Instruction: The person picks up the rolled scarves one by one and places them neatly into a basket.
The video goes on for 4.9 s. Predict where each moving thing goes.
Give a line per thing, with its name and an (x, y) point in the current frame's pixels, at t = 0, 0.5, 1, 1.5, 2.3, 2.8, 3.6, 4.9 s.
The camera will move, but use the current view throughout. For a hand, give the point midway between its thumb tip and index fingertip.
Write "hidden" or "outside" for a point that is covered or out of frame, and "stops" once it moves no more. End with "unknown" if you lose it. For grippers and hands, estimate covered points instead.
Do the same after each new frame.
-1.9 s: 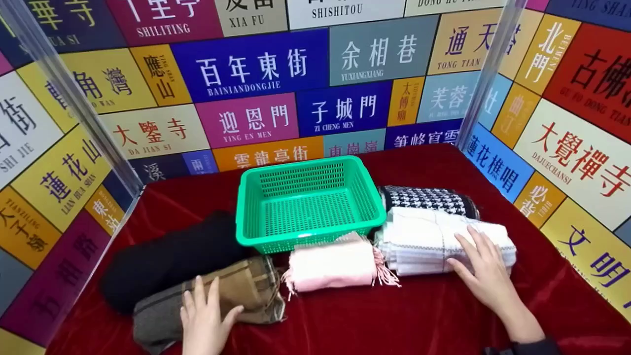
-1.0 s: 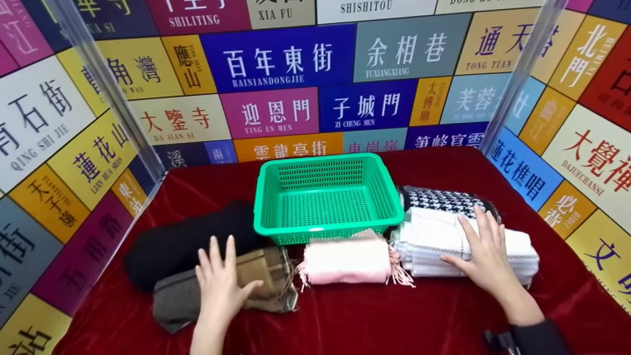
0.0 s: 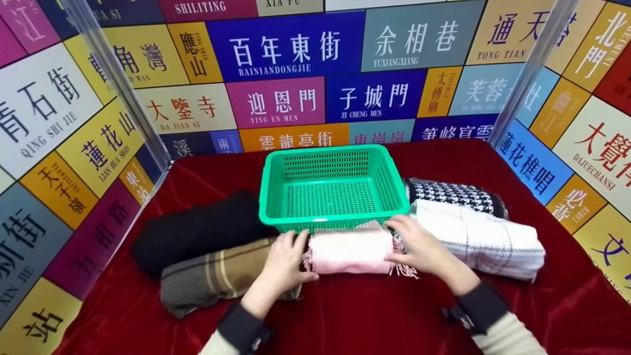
pink fringed rolled scarf: (351, 251) (349, 252) (349, 249) (349, 248) (353, 225) (349, 189) (330, 179) (332, 200)
left hand: (319, 247) (331, 250) (329, 249) (327, 248) (325, 228) (322, 186) (309, 172) (313, 182)
right hand: (390, 233) (370, 245) (372, 240) (374, 240) (386, 214) (388, 177) (362, 165) (359, 178)

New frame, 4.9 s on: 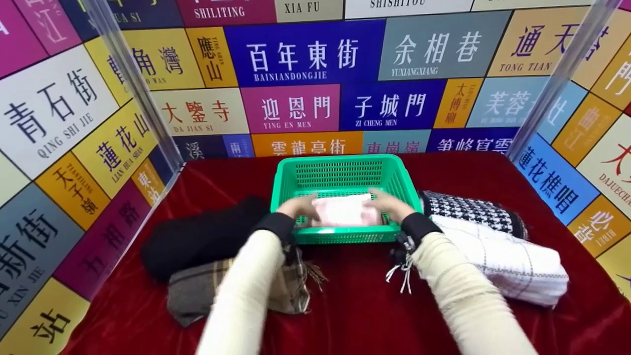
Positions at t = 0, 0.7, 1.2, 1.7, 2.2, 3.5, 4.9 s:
brown plaid rolled scarf: (239, 286) (239, 286) (241, 283) (244, 282) (299, 282) (349, 281) (357, 178)
left hand: (325, 193) (250, 229) (224, 277) (228, 272) (275, 262) (313, 272) (309, 172)
right hand: (373, 190) (396, 221) (380, 251) (386, 251) (395, 236) (393, 264) (419, 162)

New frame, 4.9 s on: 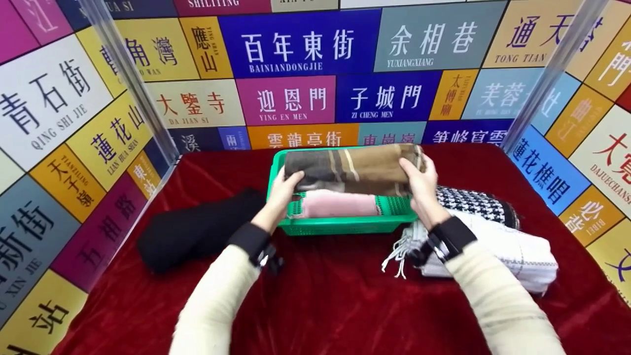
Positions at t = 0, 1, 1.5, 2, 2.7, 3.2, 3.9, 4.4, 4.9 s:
brown plaid rolled scarf: (352, 169) (339, 168) (338, 173) stops
white checked rolled scarf: (483, 251) (483, 251) (483, 251) (483, 251) (483, 251) (479, 248) (458, 254) (358, 277) (344, 263)
right hand: (414, 152) (392, 154) (392, 154) (408, 130) (478, 230) (478, 238) (460, 247) (375, 261) (354, 248)

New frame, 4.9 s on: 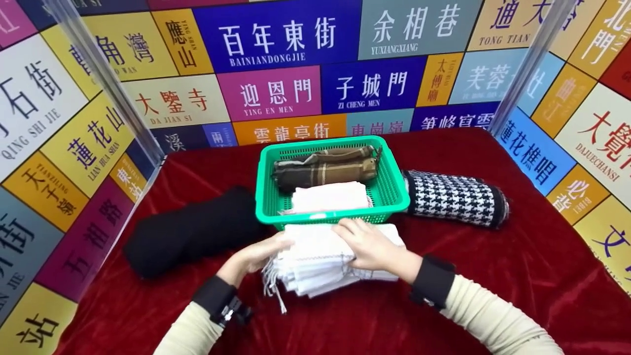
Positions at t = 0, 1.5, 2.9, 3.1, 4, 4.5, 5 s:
white checked rolled scarf: (335, 257) (335, 258) (335, 167) (332, 172) (331, 180) stops
left hand: (303, 234) (295, 249) (293, 158) (291, 160) (316, 171) (318, 170) (354, 202)
right hand: (345, 241) (379, 236) (387, 145) (382, 149) (359, 165) (391, 137) (477, 181)

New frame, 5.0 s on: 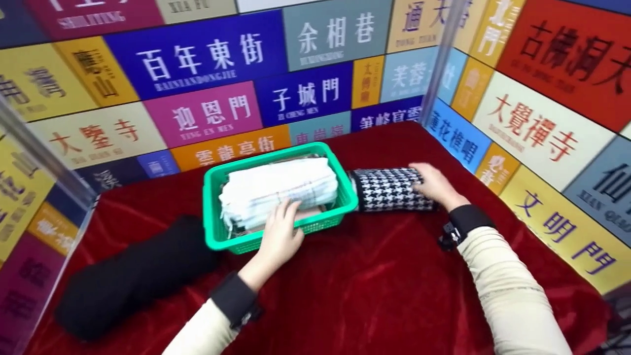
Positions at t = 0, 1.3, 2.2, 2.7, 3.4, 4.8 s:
houndstooth rolled scarf: (393, 189) (393, 179) (340, 225) (309, 262) (309, 265) (301, 236)
left hand: (305, 211) (295, 229) (262, 214) (271, 231) (284, 259) (268, 237)
right hand: (414, 170) (422, 170) (376, 201) (332, 239) (331, 249) (341, 211)

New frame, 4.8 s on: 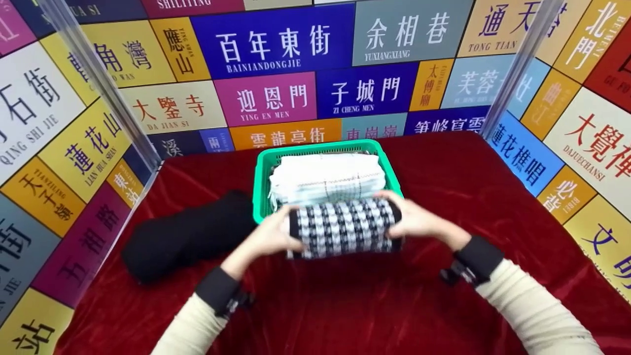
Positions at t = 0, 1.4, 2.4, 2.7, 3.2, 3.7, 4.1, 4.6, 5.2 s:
houndstooth rolled scarf: (343, 228) (330, 195) stops
black rolled scarf: (191, 237) (191, 237) (192, 233) (193, 233) (192, 236) (176, 213) (230, 202) (340, 266) (343, 258)
left hand: (311, 223) (297, 196) (223, 208) (211, 224) (213, 226) (185, 205) (237, 201) (346, 258) (355, 249)
right hand: (386, 210) (363, 190) (404, 218) (418, 225) (415, 232) (419, 227) (411, 226) (416, 220) (375, 247)

